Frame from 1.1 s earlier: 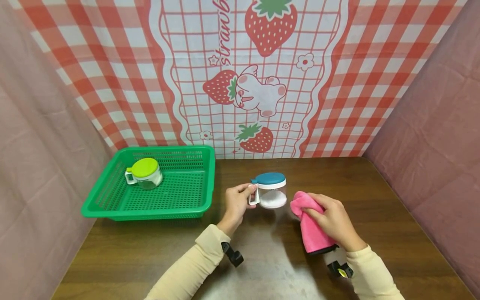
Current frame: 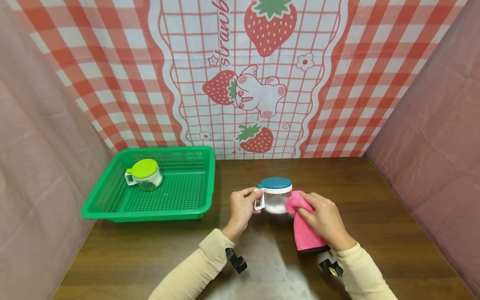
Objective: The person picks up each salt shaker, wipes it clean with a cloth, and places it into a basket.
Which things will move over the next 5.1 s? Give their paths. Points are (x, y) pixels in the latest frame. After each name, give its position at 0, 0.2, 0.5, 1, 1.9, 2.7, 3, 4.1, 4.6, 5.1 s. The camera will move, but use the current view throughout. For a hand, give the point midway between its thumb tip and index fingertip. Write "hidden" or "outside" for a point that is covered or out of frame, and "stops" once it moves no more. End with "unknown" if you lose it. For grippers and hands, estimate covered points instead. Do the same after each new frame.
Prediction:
clear salt shaker with blue lid: (275, 195) (275, 195) (273, 194) (274, 191) (274, 186) (271, 188) (273, 184) (270, 188) (265, 188) (269, 185)
pink cloth with black trim: (305, 223) (304, 222) (300, 221) (293, 221) (283, 224) (283, 224) (281, 220) (280, 230) (282, 231) (281, 218)
right hand: (301, 200) (300, 199) (296, 199) (289, 198) (274, 205) (277, 205) (274, 200) (272, 212) (277, 212) (279, 199)

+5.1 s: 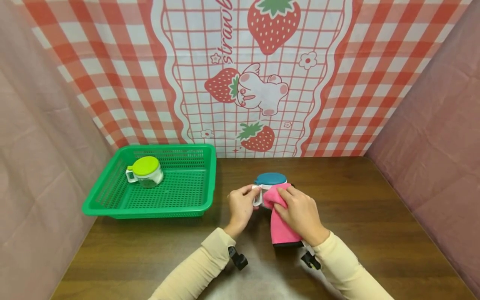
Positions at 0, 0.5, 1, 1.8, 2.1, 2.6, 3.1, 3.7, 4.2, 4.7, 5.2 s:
pink cloth with black trim: (282, 217) (281, 215) (291, 210) (283, 217) (280, 223) (283, 229) (283, 224) (279, 218) (280, 214) (291, 209) (294, 209)
right hand: (280, 198) (280, 194) (290, 188) (281, 196) (276, 203) (278, 210) (283, 200) (282, 194) (284, 191) (292, 186) (293, 187)

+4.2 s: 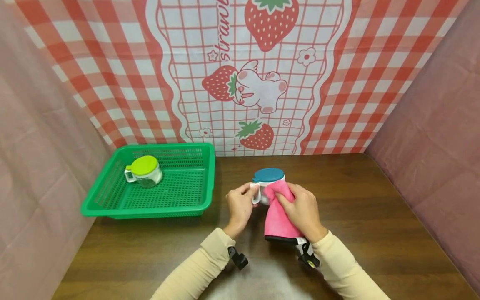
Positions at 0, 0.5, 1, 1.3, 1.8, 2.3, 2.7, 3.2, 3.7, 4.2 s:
pink cloth with black trim: (279, 212) (291, 208) (293, 207) (284, 212) (279, 221) (278, 218) (278, 217) (280, 214) (288, 214) (293, 212)
right hand: (283, 190) (291, 185) (292, 185) (285, 189) (277, 199) (280, 195) (280, 193) (283, 190) (288, 192) (293, 193)

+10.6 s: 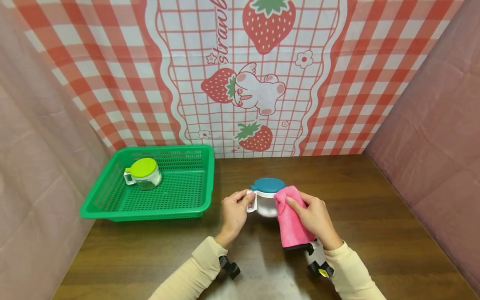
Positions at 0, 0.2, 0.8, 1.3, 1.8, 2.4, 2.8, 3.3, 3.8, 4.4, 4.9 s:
clear salt shaker with blue lid: (268, 197) (269, 198) (273, 201) (275, 204) (273, 204) (264, 196) (267, 195) (269, 199) (275, 202) stops
pink cloth with black trim: (293, 218) (294, 217) (301, 215) (304, 216) (301, 216) (298, 214) (294, 218) (298, 216) (304, 213) stops
right hand: (292, 197) (294, 196) (301, 193) (303, 195) (303, 196) (301, 195) (293, 196) (298, 193) (303, 192) stops

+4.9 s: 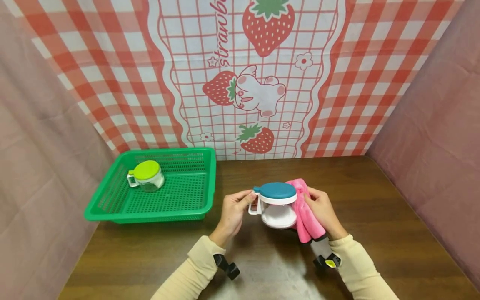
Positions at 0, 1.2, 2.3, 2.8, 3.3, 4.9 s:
pink cloth with black trim: (305, 211) (304, 211) (305, 217) (306, 217) (305, 216) (301, 229)
right hand: (303, 190) (299, 191) (298, 198) (296, 198) (290, 194) (285, 207)

